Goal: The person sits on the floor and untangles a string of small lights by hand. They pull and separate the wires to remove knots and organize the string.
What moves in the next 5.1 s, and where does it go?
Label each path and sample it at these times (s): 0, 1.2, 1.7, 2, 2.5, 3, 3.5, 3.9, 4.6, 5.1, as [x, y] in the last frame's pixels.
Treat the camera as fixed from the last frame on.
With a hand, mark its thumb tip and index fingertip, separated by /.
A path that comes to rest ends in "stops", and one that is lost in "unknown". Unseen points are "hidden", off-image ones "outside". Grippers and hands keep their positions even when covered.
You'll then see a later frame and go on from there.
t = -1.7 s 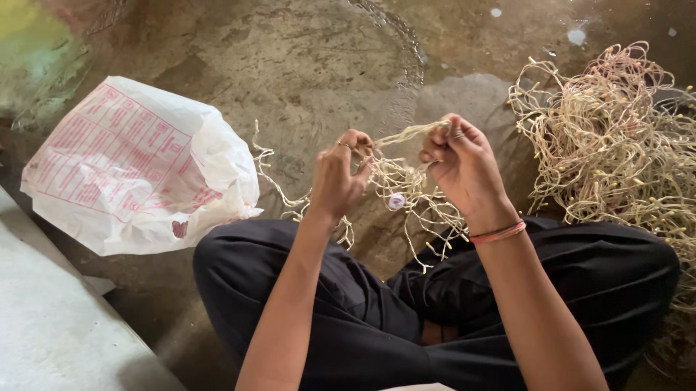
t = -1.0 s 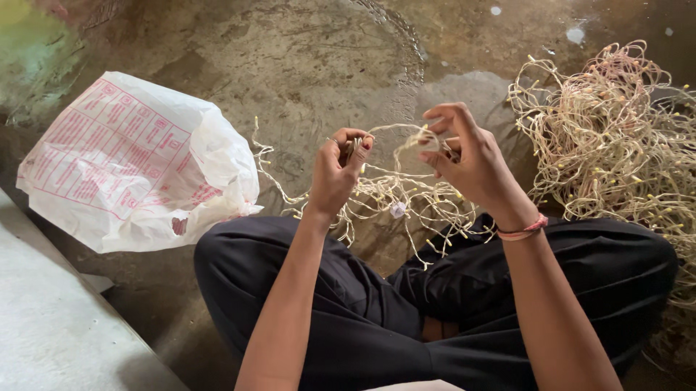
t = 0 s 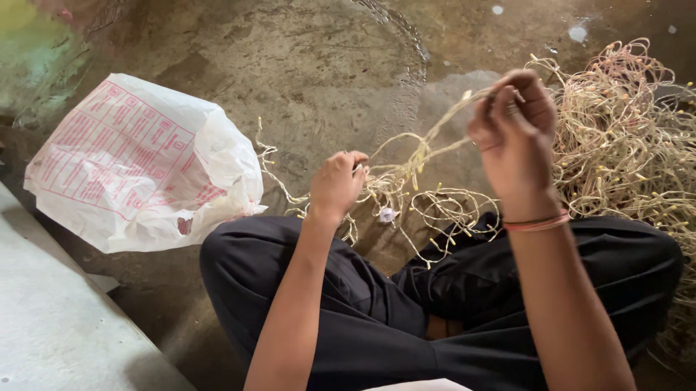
cream string of small lights: [402, 190] [402, 209] [410, 201] [401, 206] [403, 203] [388, 197] [411, 194] [400, 196] [406, 190] [400, 198]
left hand: [367, 166]/[365, 156] [407, 139]/[397, 115] [382, 162]/[383, 168] [391, 169]/[388, 166] [380, 169]/[377, 167] [380, 168]/[379, 163] [375, 172]/[375, 167] [373, 172]/[375, 163] [370, 167]/[370, 162] [376, 166]/[375, 168]
right hand: [499, 90]/[494, 97] [404, 155]/[414, 135] [546, 71]/[537, 84] [399, 165]/[395, 134] [461, 82]/[455, 103] [383, 168]/[383, 145] [454, 96]/[448, 118] [406, 155]/[424, 111] [438, 118]/[436, 126] [421, 118]/[413, 137]

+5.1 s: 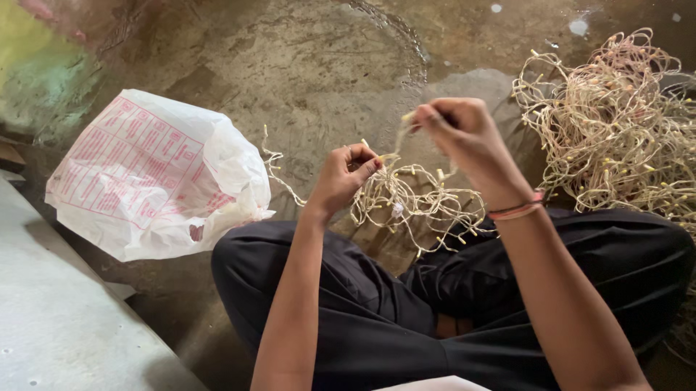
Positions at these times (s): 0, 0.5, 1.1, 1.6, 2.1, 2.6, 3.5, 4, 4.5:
cream string of small lights: [405, 193] [400, 191] [400, 189] [404, 190] [372, 190] [402, 203] [413, 206] [394, 211] [401, 199]
left hand: [380, 163]/[380, 166] [373, 160]/[372, 151] [369, 154]/[366, 143] [394, 172]/[374, 138] [314, 121]/[329, 132] [388, 160]/[377, 162] [401, 185]/[401, 191] [384, 171]/[383, 172] [362, 155]/[366, 145]
right hand: [421, 114]/[414, 133] [391, 100]/[376, 112] [430, 78]/[409, 85] [410, 99]/[389, 110] [386, 147]/[404, 100] [400, 142]/[401, 143] [502, 72]/[494, 93] [384, 167]/[380, 134] [417, 162]/[416, 161]

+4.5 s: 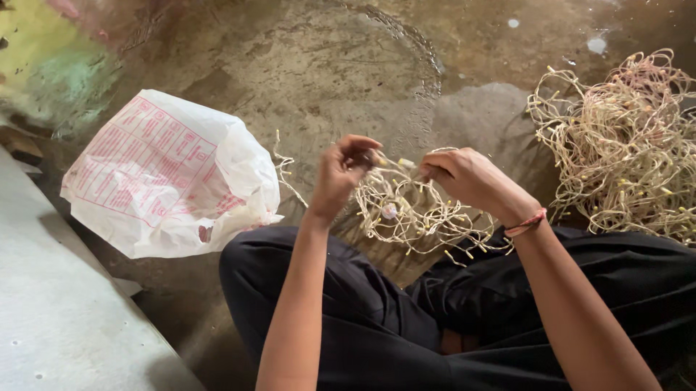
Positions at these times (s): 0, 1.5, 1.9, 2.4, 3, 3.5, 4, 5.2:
cream string of small lights: [411, 206] [422, 203] [414, 207] [415, 197] [422, 201] [422, 195] [425, 204] [432, 217]
left hand: [374, 160]/[379, 151] [400, 173]/[403, 166] [398, 162]/[397, 158] [388, 157]/[371, 151] [400, 173]/[397, 171] [394, 166]/[396, 164] [390, 173]/[394, 161] [410, 174]/[403, 165]
right hand: [429, 170]/[427, 169] [452, 146]/[445, 128] [418, 166]/[417, 181] [445, 136]/[441, 157] [457, 124]/[450, 150] [480, 115]/[496, 96] [447, 131]/[447, 130] [421, 172]/[418, 172]

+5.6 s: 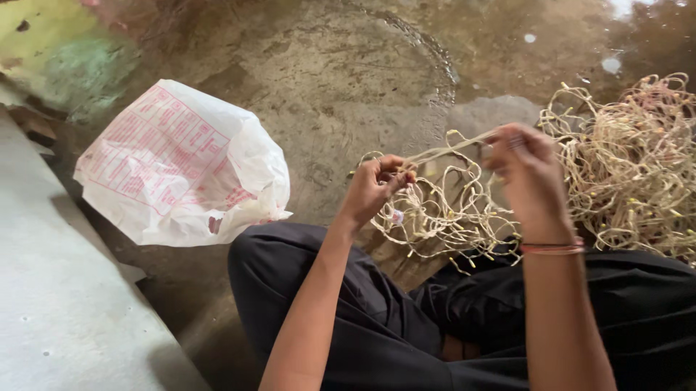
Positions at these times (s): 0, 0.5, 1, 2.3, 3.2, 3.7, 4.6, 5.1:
cream string of small lights: [440, 209] [449, 214] [437, 215] [412, 208] [414, 206] [416, 206] [430, 211] [411, 207]
left hand: [413, 176]/[416, 168] [382, 176]/[369, 149] [397, 171]/[402, 181] [171, 91]/[187, 102] [395, 135]/[403, 144] [345, 104]/[352, 111] [459, 199]/[461, 178] [373, 134]/[378, 140]
right hand: [503, 133]/[493, 144] [554, 124]/[534, 139] [466, 163]/[463, 155] [481, 188]/[482, 181] [444, 199]/[451, 167] [468, 184]/[473, 175] [469, 199]/[464, 168] [468, 203]/[471, 179]

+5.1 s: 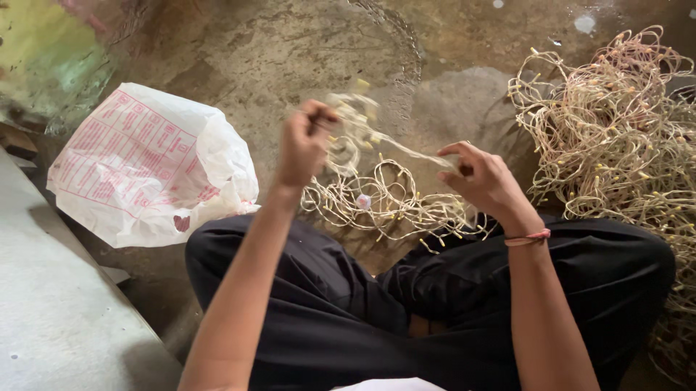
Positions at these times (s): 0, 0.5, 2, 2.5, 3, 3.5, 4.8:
cream string of small lights: [378, 187] [360, 182] [355, 178] [394, 193] [387, 181] [365, 157] [366, 170]
left hand: [331, 114]/[337, 121] [266, 110]/[271, 114] [229, 107]/[239, 108] [425, 162]/[436, 156] [379, 126]/[386, 131] [254, 57]/[268, 71] [354, 141]/[358, 133]
right hand: [439, 178]/[442, 152] [436, 167]/[442, 173] [446, 159]/[450, 143] [448, 150]/[421, 136] [413, 178]/[427, 132] [480, 148]/[476, 149] [368, 162]/[367, 132]

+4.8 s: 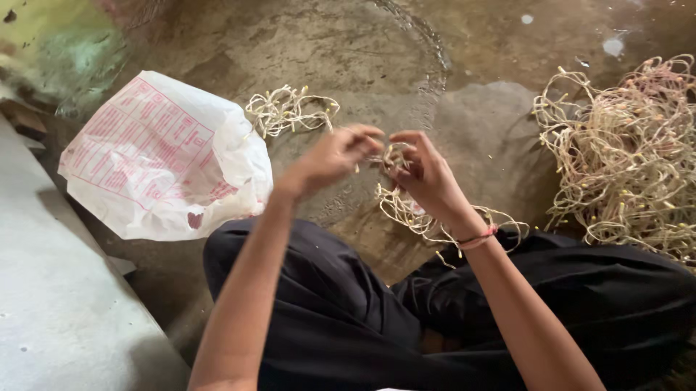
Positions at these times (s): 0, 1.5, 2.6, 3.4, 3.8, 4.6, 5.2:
cream string of small lights: [386, 179] [372, 167] [356, 174] [354, 174] [341, 163] [340, 163] [344, 171]
left hand: [376, 149]/[379, 141] [333, 123]/[308, 106] [392, 158]/[397, 150] [344, 121]/[314, 100] [391, 161]/[395, 173] [398, 153]/[392, 134] [337, 117]/[348, 134]
right hand: [390, 171]/[390, 141] [438, 168]/[436, 169] [399, 165]/[404, 160] [438, 183]/[439, 185] [412, 192]/[414, 187] [420, 186]/[422, 181] [395, 222]/[387, 209]

